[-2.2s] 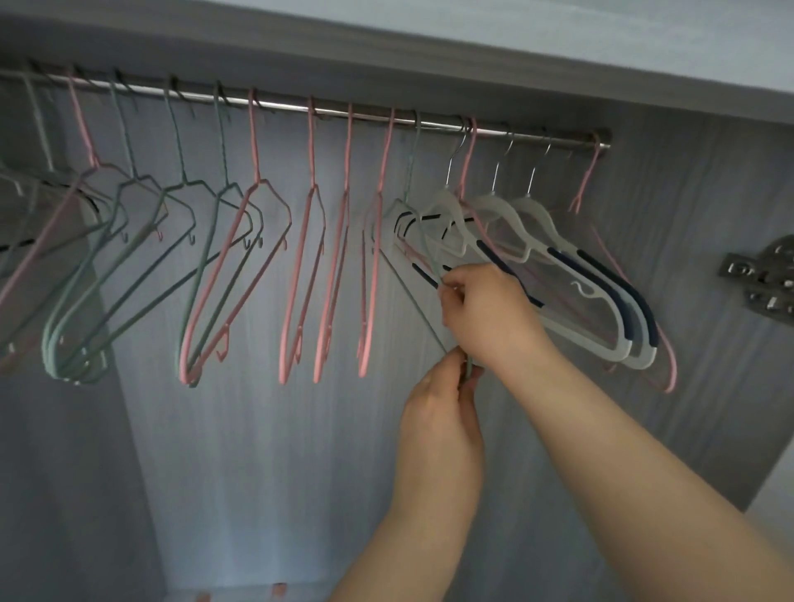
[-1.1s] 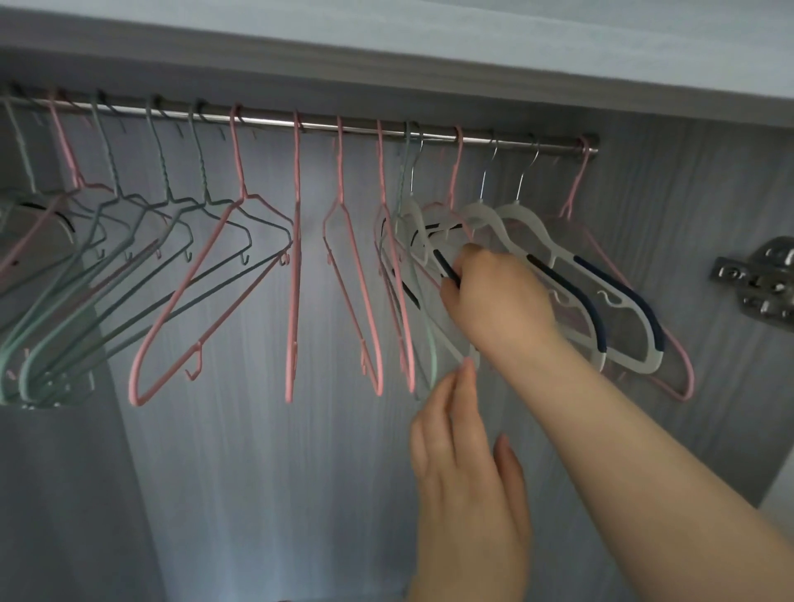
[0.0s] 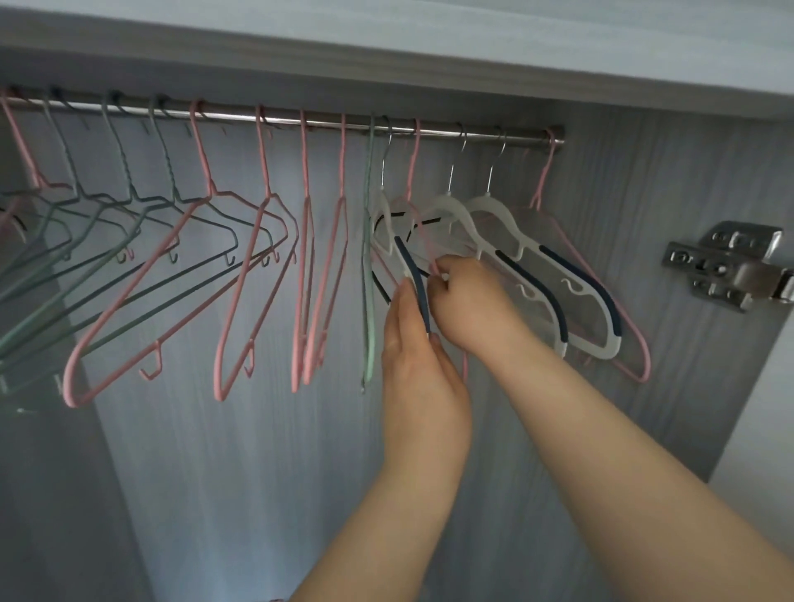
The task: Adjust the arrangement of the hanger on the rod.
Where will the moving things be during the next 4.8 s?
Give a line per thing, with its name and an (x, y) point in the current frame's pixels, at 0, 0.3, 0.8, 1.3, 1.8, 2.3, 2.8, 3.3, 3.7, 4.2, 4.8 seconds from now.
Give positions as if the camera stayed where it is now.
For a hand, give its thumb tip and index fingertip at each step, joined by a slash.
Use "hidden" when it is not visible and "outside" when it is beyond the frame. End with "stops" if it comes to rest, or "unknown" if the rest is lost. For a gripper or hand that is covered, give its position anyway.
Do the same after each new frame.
white hanger with navy pads: (399, 258) (393, 263) (360, 260) stops
pink wire hanger: (428, 267) (379, 270) stops
white hanger with navy pads: (484, 261) (483, 260) (470, 266) (470, 264) (451, 270) (451, 270) (451, 270) (451, 270) (402, 265) (404, 265) (454, 267)
white hanger with navy pads: (533, 263) (533, 263) (533, 263) (533, 263) (507, 270) (522, 267) (513, 266) (506, 271) stops
left hand: (429, 334)/(409, 267) (434, 339)/(410, 271) (534, 391)/(515, 339) (516, 355)/(509, 322) (509, 386)/(479, 361) (527, 396)/(452, 361) (519, 407)/(446, 362) (492, 419)/(425, 369) (439, 383)/(389, 326) (393, 366)/(361, 326) (385, 365)/(357, 321)
right hand: (436, 272)/(427, 283) (492, 242)/(484, 238) (509, 290)/(508, 304) (496, 279)/(490, 300) (537, 261)/(539, 254) (562, 277)/(540, 277) (558, 278)/(537, 275) (472, 215)/(483, 206) (412, 258)/(409, 268) (375, 258)/(380, 264) (439, 281)/(431, 246)

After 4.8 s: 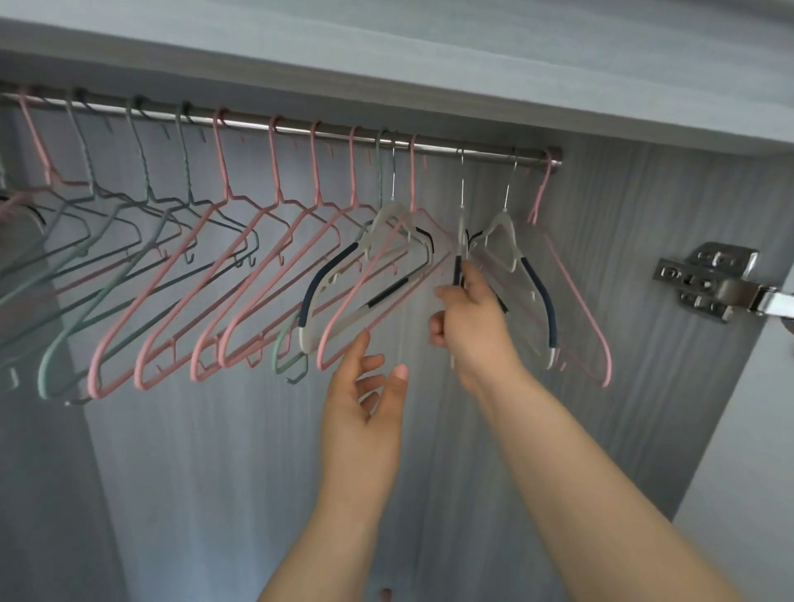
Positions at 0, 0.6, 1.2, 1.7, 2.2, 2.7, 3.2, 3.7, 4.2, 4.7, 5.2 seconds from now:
green wire hanger: (347, 273) (347, 273) (347, 273) (347, 273) (347, 273) (347, 273) (347, 273) (336, 265) (285, 266) stops
white hanger with navy pads: (372, 267) (372, 267) (372, 267) (372, 267) (372, 267) (392, 264) (385, 265) stops
pink wire hanger: (387, 273) (387, 273) (379, 270) (414, 261) (419, 270) stops
pink wire hanger: (275, 279) (275, 279) (275, 279) (275, 279) (275, 279) (275, 279) (275, 279) (275, 279) (291, 268) (299, 269) (277, 268)
pink wire hanger: (230, 279) (230, 279) (230, 279) (230, 279) (230, 279) (230, 279) (230, 279) (230, 279) (230, 279) (246, 273) (214, 264)
left hand: (400, 363)/(373, 322) (431, 383)/(412, 340) (358, 355)/(336, 301) (389, 356)/(403, 314) (358, 343)/(338, 301) (364, 354)/(357, 308) (336, 363)/(331, 307) (269, 347)/(258, 299) (91, 316)/(79, 264) (190, 315)/(208, 312) (126, 324)/(148, 287)
right hand: (448, 286)/(442, 252) (484, 285)/(477, 267) (344, 266)/(363, 265) (407, 277)/(387, 271) (376, 232)/(394, 204) (390, 277)/(398, 254) (362, 249)/(395, 239) (341, 280)/(343, 255) (202, 283)/(254, 236) (238, 292)/(264, 264) (218, 276)/(246, 254)

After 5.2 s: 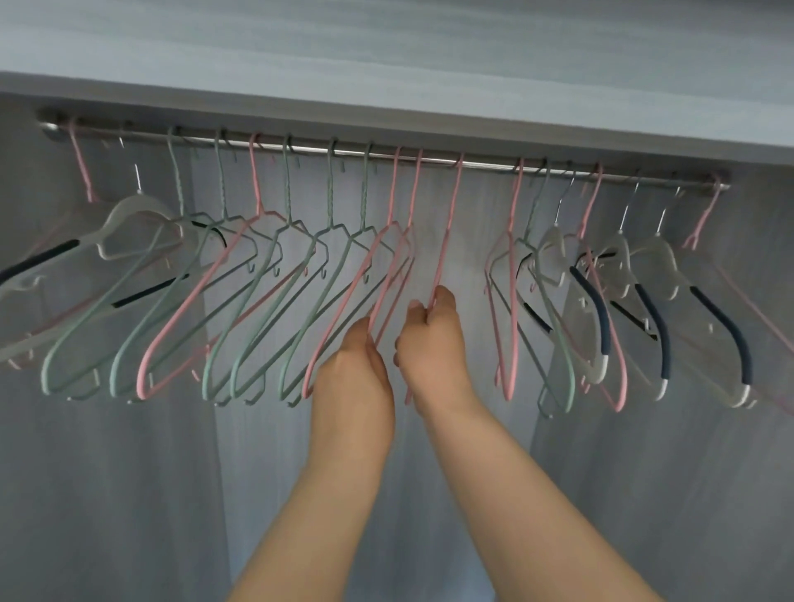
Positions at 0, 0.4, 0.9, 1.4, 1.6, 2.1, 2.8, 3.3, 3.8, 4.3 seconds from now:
pink wire hanger: (504, 304) (504, 304) (504, 304) (504, 304) (504, 304) (504, 304) (485, 296) (486, 295) (467, 292) (442, 286)
pink wire hanger: (438, 292) (427, 289) (452, 297) (468, 297) (446, 296) stops
pink wire hanger: (395, 288) (399, 287) (402, 294) (415, 293) (414, 291) (404, 294) stops
left hand: (357, 344)/(364, 310) (362, 342)/(387, 328) (364, 357)/(368, 326) (383, 355)/(386, 306) (389, 345)/(382, 296) (477, 348)/(470, 306) (432, 383)/(426, 346) (418, 389)/(415, 346) (401, 391)/(396, 346) (236, 362)/(229, 326)
right hand: (414, 301)/(426, 280) (401, 301)/(416, 297) (446, 332)/(438, 307) (441, 309)/(470, 295) (494, 308)/(505, 262) (519, 328)/(515, 318) (461, 287)/(469, 285) (465, 299)/(474, 276) (457, 303)/(449, 283) (335, 307)/(384, 240)

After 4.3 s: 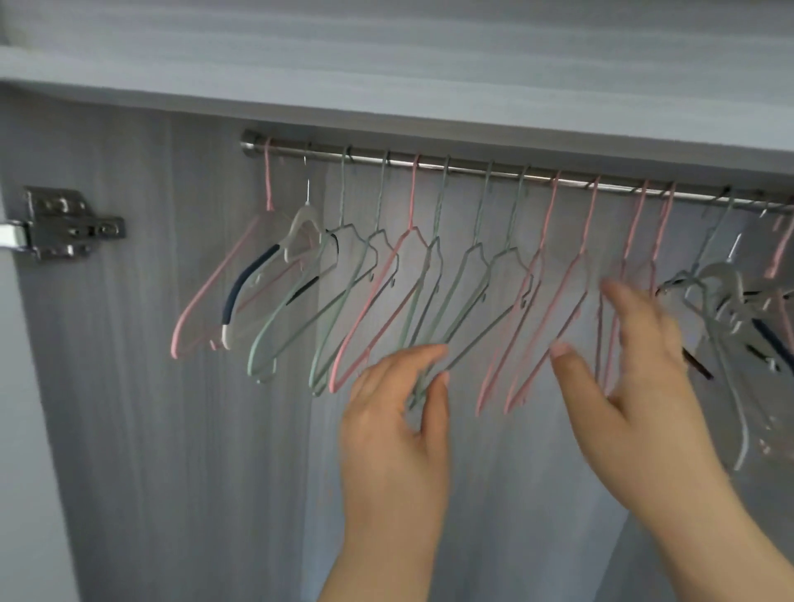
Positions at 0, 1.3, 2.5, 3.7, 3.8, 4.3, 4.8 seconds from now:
green wire hanger: (453, 310) (432, 305) (445, 313) (414, 296) stops
green wire hanger: (424, 304) (407, 302) (399, 298) (385, 280) stops
left hand: (444, 376)/(449, 342) (388, 370)/(386, 328) (357, 384)/(368, 324) (232, 336)/(224, 292) (202, 314)/(190, 277) (242, 293)/(254, 275) (220, 295)/(233, 289)
right hand: (552, 335)/(594, 270) (431, 302)/(439, 284) (447, 310)/(453, 292) (273, 326)/(265, 282) (261, 283)/(264, 248) (304, 251)/(311, 250) (300, 253)/(297, 248)

